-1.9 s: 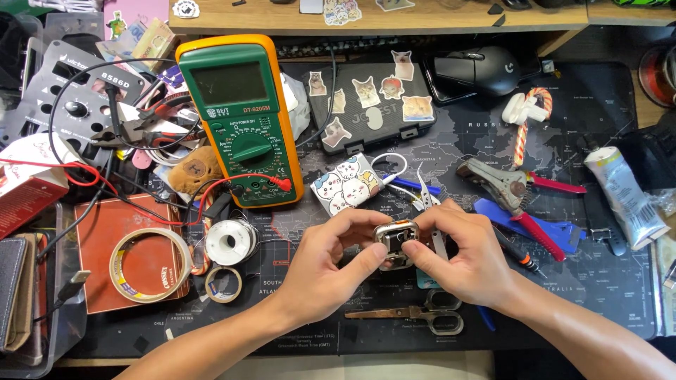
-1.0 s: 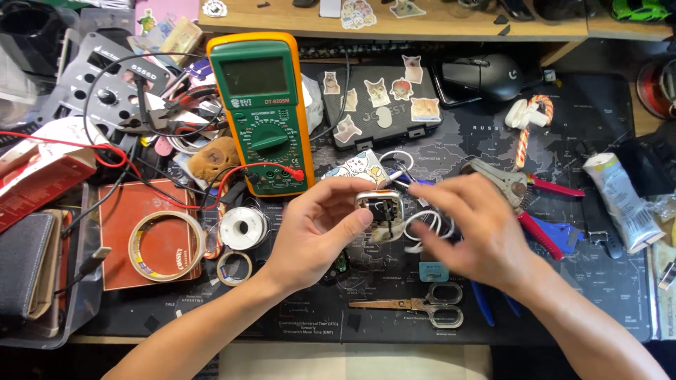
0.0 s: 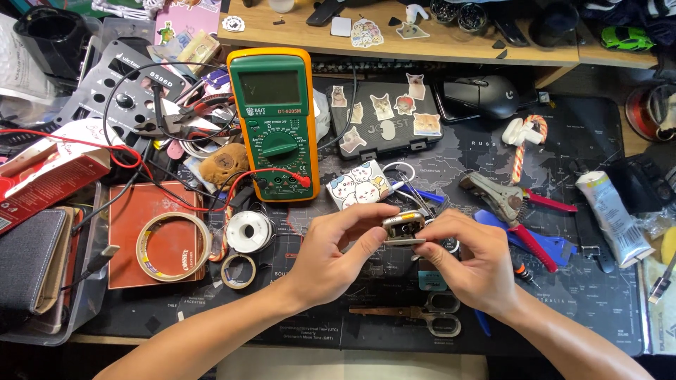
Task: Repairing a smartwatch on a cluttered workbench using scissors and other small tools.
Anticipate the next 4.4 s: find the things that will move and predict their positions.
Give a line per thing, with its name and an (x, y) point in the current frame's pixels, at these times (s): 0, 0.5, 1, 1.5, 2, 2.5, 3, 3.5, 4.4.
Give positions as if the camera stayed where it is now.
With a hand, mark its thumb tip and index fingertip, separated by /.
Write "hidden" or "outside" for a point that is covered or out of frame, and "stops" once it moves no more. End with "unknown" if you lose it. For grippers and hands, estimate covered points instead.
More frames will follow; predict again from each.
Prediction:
silver smartwatch: (404, 226) (405, 227) (406, 234) (408, 242) (406, 248) (409, 248) (390, 240) (324, 188) (390, 288)
white charging cable: (416, 198) (416, 198) (416, 198) (416, 198) (416, 198) (416, 198) (416, 198) (416, 198) (423, 242)
left hand: (384, 234)/(396, 212) (398, 256)/(399, 215) (395, 250)/(401, 222) (398, 254)/(404, 233) (400, 260)/(404, 241) (407, 258)/(408, 241) (399, 253)/(402, 239) (339, 195)/(342, 187) (405, 293)/(396, 300)
right hand: (417, 245)/(418, 239) (420, 247)/(424, 239) (420, 247)/(432, 221) (419, 251)/(422, 234) (418, 259)/(420, 242) (416, 255)/(420, 246) (433, 236)/(431, 233) (455, 183)/(447, 178) (430, 295)/(433, 292)

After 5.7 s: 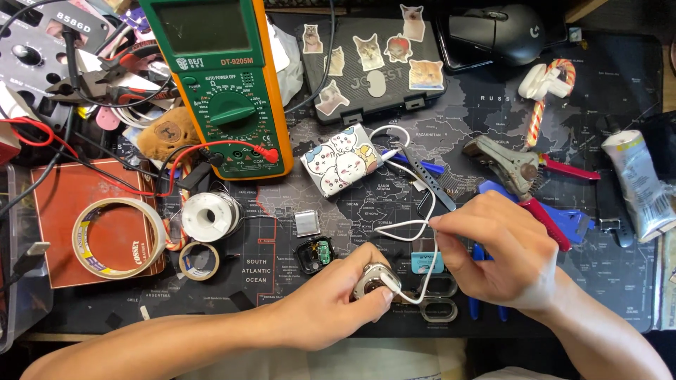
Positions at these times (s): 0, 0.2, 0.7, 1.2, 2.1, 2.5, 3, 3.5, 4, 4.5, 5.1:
silver smartwatch: (375, 283) (375, 282) (374, 279) (375, 278) (376, 278) (376, 278) (376, 286) (393, 298) stops
white charging cable: (416, 229) (417, 229) (411, 227) (409, 225) (404, 228) (406, 228) (411, 232) (402, 227) (407, 230) (417, 232) (419, 242)
left hand: (390, 293)/(383, 288) (390, 291)/(383, 288) (391, 287)/(384, 282) (392, 287)/(382, 281) (393, 283)/(380, 280) (389, 284)/(381, 280) (392, 297)/(383, 285) (371, 310)/(385, 280) (384, 316)/(355, 317) (380, 305)/(364, 297) (374, 319)/(357, 312)
right hand: (441, 231)/(438, 224) (435, 230)/(432, 226) (384, 293)/(405, 281) (392, 284)/(403, 274) (386, 289)/(405, 273) (384, 289)/(405, 275) (386, 299)/(390, 276) (393, 330)/(400, 268) (375, 333)/(387, 269) (383, 315)/(386, 260) (388, 320)/(385, 270)

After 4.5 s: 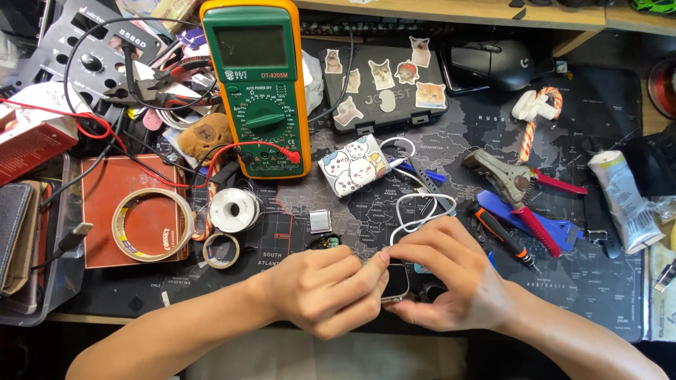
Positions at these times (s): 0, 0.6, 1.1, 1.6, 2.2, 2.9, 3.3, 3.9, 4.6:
silver smartwatch: (394, 283) (395, 285) (393, 282) (401, 286) (399, 280) (413, 256) (416, 253) (412, 258) (404, 265)
white charging cable: (421, 210) (423, 213) (421, 211) (424, 209) (428, 205) (420, 203) (415, 201) (405, 196) (410, 199)
left hand: (387, 286)/(371, 281) (381, 298)/(364, 294) (383, 294)/(372, 285) (386, 301)/(382, 284) (383, 288)/(391, 274) (373, 239)/(382, 223) (387, 235)/(390, 272) (387, 243)/(393, 245) (376, 252)/(394, 236)
right hand: (388, 302)/(391, 252) (392, 304)/(390, 259) (384, 317)/(384, 253) (389, 306)/(388, 263) (396, 304)/(397, 262) (405, 280)/(414, 230) (407, 282)/(418, 224) (408, 273)/(419, 238) (425, 273)/(421, 285)

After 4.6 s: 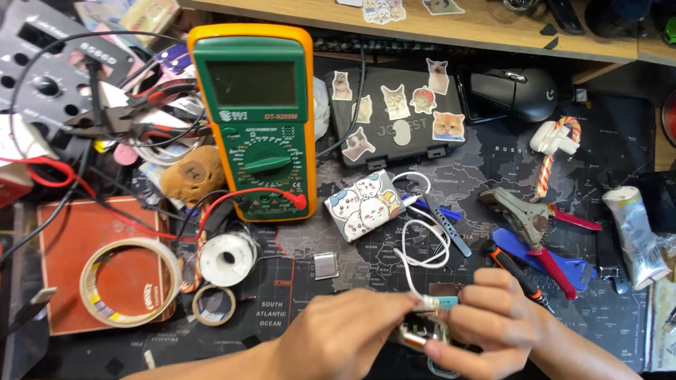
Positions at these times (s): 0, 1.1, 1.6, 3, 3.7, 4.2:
silver smartwatch: (421, 329) (427, 349) (433, 346) (426, 339) (427, 345) (427, 330)
white charging cable: (423, 245) (427, 259) (431, 260) (425, 266) (425, 268) (423, 239)
left hand: (393, 320)/(413, 302) (407, 344)/(417, 326) (405, 354)/(419, 333) (409, 346)/(414, 327) (396, 353)/(415, 336) (404, 349)/(416, 340)
right hand: (441, 331)/(438, 348) (426, 314)/(458, 339) (429, 317)/(429, 358) (438, 337)/(436, 316) (435, 346)/(436, 323) (431, 346)/(436, 322)

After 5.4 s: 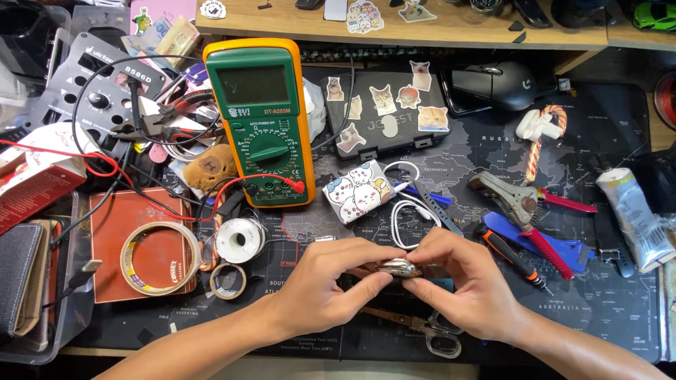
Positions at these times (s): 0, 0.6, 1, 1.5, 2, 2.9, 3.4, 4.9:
silver smartwatch: (398, 268) (397, 274) (393, 283) (420, 273) (391, 309) (390, 349) (391, 347) outside
white charging cable: (412, 220) (412, 220) (412, 220) (412, 220) (412, 220) (407, 226) (421, 244) (417, 271)
left hand: (388, 275)/(403, 256) (386, 280)/(392, 266) (392, 295)/(376, 292) (404, 315)/(431, 293) (387, 308)/(395, 304) (388, 355)/(392, 353) (389, 358)/(391, 347) (371, 370)/(366, 373)
right hand: (409, 281)/(410, 262) (407, 287)/(408, 270) (404, 294)/(403, 285) (419, 278)/(422, 293) (480, 221)/(435, 222) (422, 206)/(431, 206) (452, 222)/(450, 225) outside/(391, 357)

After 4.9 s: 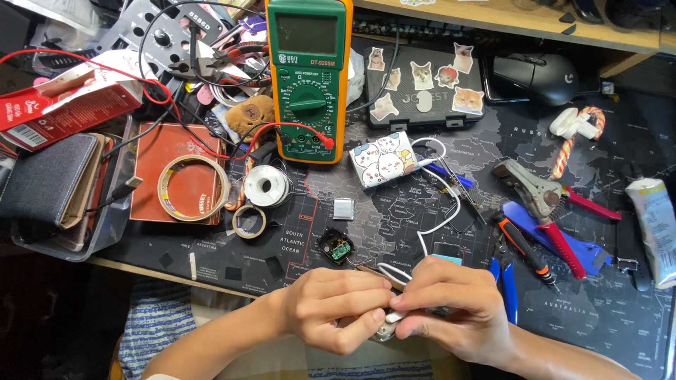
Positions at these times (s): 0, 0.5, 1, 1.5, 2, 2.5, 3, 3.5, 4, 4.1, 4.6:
silver smartwatch: (384, 326) (383, 329) (386, 329) (388, 330) (388, 324) (386, 284) (378, 269) (383, 263) (395, 265) (393, 265) (386, 269)
white charging cable: (433, 230) (432, 231) (432, 232) (431, 232) (432, 231) (438, 236) (431, 237) (434, 233) (450, 233) (451, 233) (422, 250)
left hand: (374, 312)/(369, 314) (369, 319)/(367, 322) (371, 315)/(366, 321) (372, 320)/(367, 326) (376, 320)/(369, 323) (382, 303)/(383, 295) (391, 296)/(397, 282) (388, 304)/(406, 272) (394, 321)/(401, 296) (392, 327)/(401, 297) (384, 323)/(390, 297)
right hand: (399, 334)/(395, 305) (404, 315)/(398, 304) (404, 318)/(395, 307) (402, 313)/(401, 307) (406, 312)/(406, 306) (416, 287)/(422, 279) (408, 288)/(410, 275) (420, 271)/(409, 257) (422, 270)/(407, 257) (423, 270)/(406, 258) (468, 237)/(443, 235)

